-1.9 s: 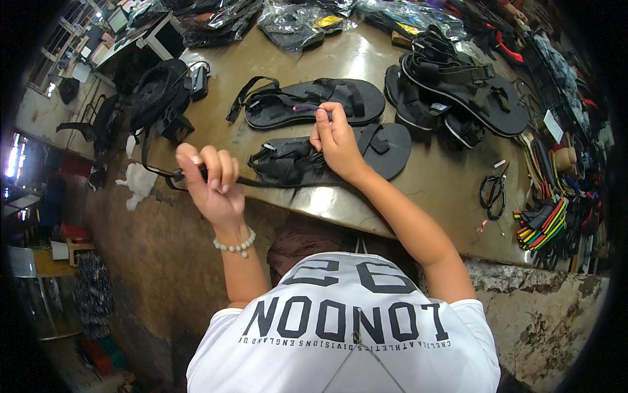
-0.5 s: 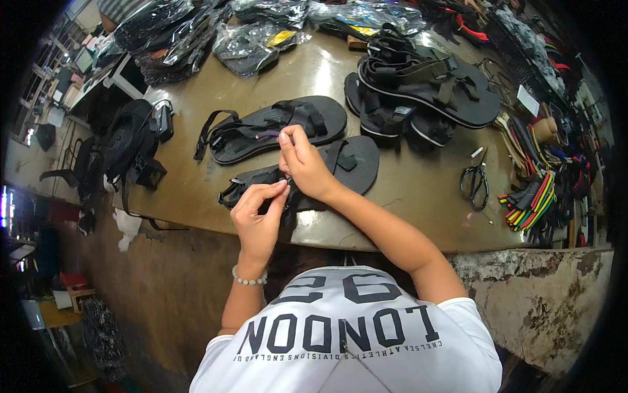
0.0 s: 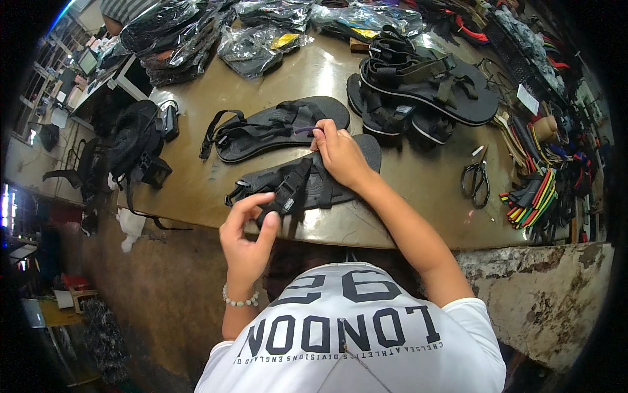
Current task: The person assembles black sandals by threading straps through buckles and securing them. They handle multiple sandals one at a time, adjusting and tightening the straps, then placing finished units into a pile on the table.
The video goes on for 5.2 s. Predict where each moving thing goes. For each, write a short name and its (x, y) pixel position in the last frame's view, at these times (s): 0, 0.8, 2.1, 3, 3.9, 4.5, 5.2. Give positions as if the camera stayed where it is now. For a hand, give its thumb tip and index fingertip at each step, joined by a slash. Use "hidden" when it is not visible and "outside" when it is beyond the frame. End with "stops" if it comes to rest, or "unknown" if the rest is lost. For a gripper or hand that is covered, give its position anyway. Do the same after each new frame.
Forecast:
black strap sandal: (306, 180) (315, 176) (413, 72) stops
black strap sandal: (281, 128) (281, 128) (282, 127) (296, 130) (389, 194) (415, 190) (415, 190)
small purple hand tool: (307, 129) (414, 116) hidden (372, 167) (442, 141) (335, 154) (338, 156)
left hand: (272, 210)/(266, 195) (240, 195)/(252, 169) (244, 164)/(226, 116) (264, 171)/(256, 175) (309, 218)/(309, 193) (308, 182)/(312, 175) (313, 178)/(308, 172)
right hand: (313, 133)/(316, 127) (417, 125)/(416, 125) (446, 188)/(442, 186) (380, 173)/(379, 178) (445, 150)/(451, 142) (339, 154)/(340, 160) (340, 158)/(343, 164)

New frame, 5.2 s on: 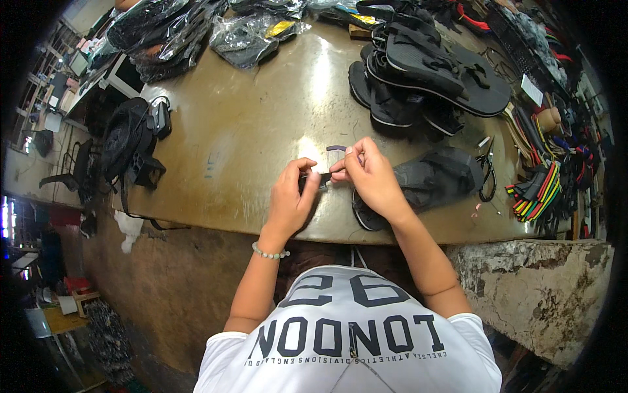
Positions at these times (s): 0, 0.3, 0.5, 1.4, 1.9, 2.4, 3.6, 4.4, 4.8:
small purple hand tool: (341, 148) (341, 151) (337, 160) (336, 170) (337, 168) (339, 153) (341, 164) (345, 174) (340, 166)
left hand: (315, 172)/(310, 167) (320, 173)/(314, 170) (314, 170)/(309, 170) (311, 164)/(305, 166) (309, 165)/(302, 166) (281, 162)/(281, 166) (316, 173)/(317, 172) (286, 167)/(281, 155) (315, 185)/(315, 185)
right hand: (344, 151)/(347, 157) (343, 152)/(346, 157) (335, 162)/(344, 167) (335, 172)/(344, 173) (335, 170)/(343, 170) (343, 155)/(347, 162) (344, 164)/(350, 169) (346, 176)/(349, 179) (341, 169)/(345, 172)

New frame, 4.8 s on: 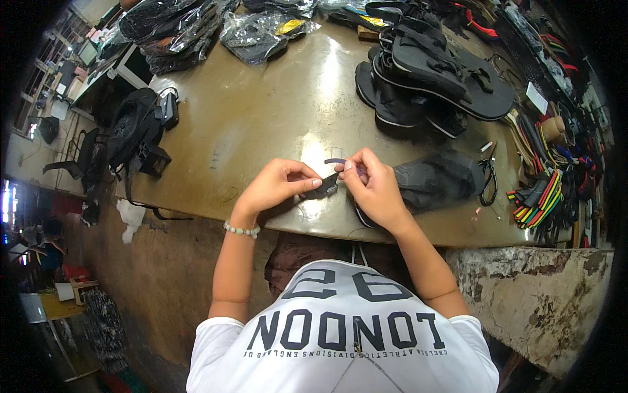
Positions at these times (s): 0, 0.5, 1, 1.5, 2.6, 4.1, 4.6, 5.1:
small purple hand tool: (342, 162) (340, 174) (342, 170) (366, 163) (350, 172) (352, 161) (366, 180) (359, 193)
left hand: (317, 180)/(318, 181) (312, 178)/(310, 176) (296, 166)/(298, 173) (328, 179)/(326, 173) (319, 175)/(314, 169) (297, 158)/(307, 163) (333, 183)/(331, 179) (324, 187)/(322, 182)
right hand: (344, 165)/(347, 168) (336, 175)/(343, 174) (342, 171)/(348, 172) (366, 166)/(364, 176) (347, 175)/(354, 177) (356, 164)/(357, 165) (374, 184)/(369, 177) (358, 192)/(359, 193)

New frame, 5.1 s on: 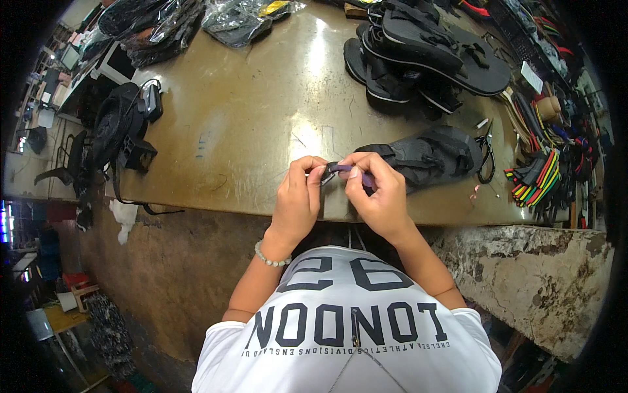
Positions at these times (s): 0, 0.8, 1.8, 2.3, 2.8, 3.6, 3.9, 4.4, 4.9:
black strap sandal: (420, 162) (420, 162) (417, 170) (420, 167) (414, 167) (414, 167) (413, 169) (416, 162) (490, 79)
small purple hand tool: (353, 172) (343, 176) (406, 134) (428, 138) (447, 140) (426, 144) (431, 144) (459, 125) (486, 112)
left hand: (316, 168)/(314, 162) (310, 170)/(307, 167) (300, 130)/(326, 133) (306, 84)/(339, 91) (410, 137)/(400, 139) (418, 174)/(405, 162) (432, 175)/(419, 163) (390, 204)/(393, 127) unknown
right hand: (352, 171)/(353, 173) (342, 183)/(347, 176) (418, 145)/(421, 141) (438, 149)/(446, 145) (455, 152)/(450, 145) (448, 157)/(447, 149) (448, 156)/(445, 145) (484, 134)/(486, 132) (536, 180)/(534, 171)

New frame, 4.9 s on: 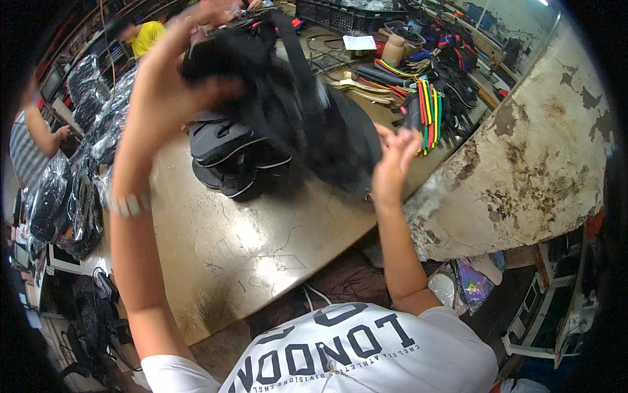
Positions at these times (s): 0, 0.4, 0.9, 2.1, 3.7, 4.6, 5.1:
black strap sandal: (289, 108) (267, 101) (263, 101) (235, 115) stops
small purple hand tool: (335, 117) (345, 90) (349, 134) (347, 140) stops
black strap sandal: hidden hidden hidden hidden hidden (225, 295) (228, 272)
left hand: (227, 84)/(218, 21) (276, 105)/(257, 99) (256, 107)/(239, 107) (174, 232)/(178, 238) (137, 322)/(115, 286) (159, 317)/(167, 305) (257, 282)/(247, 265)
right hand: (401, 136)/(396, 129) (338, 97)/(340, 95) (351, 136)/(351, 135) (454, 78)/(459, 69) unknown

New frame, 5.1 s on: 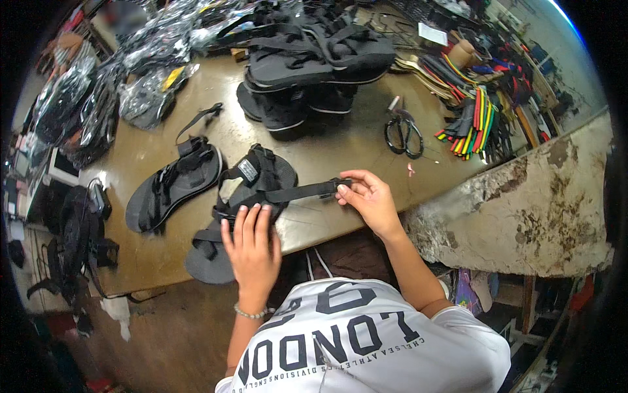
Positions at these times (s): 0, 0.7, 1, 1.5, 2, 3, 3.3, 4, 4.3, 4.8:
small purple hand tool: (398, 116) (398, 116) (419, 104) (233, 203) (237, 208) (234, 215) (236, 218) (242, 214) stops
black strap sandal: (243, 211) (235, 192) (232, 193) stops
left hand: (272, 230)/(269, 208) (267, 205)/(254, 196) (211, 223)/(190, 214) (221, 232)/(207, 228) (215, 219)/(214, 219) (211, 226)/(210, 224) (212, 227)/(211, 226) (223, 230)/(219, 226) (220, 228)/(217, 228) (214, 227)/(212, 228)
right hand: (340, 190)/(338, 175) (416, 111)/(417, 110) (426, 109)/(418, 107) (236, 205)/(237, 204) (233, 210)/(236, 205) (228, 216)/(235, 210) (227, 218)/(235, 213) (238, 215)/(241, 212) stops

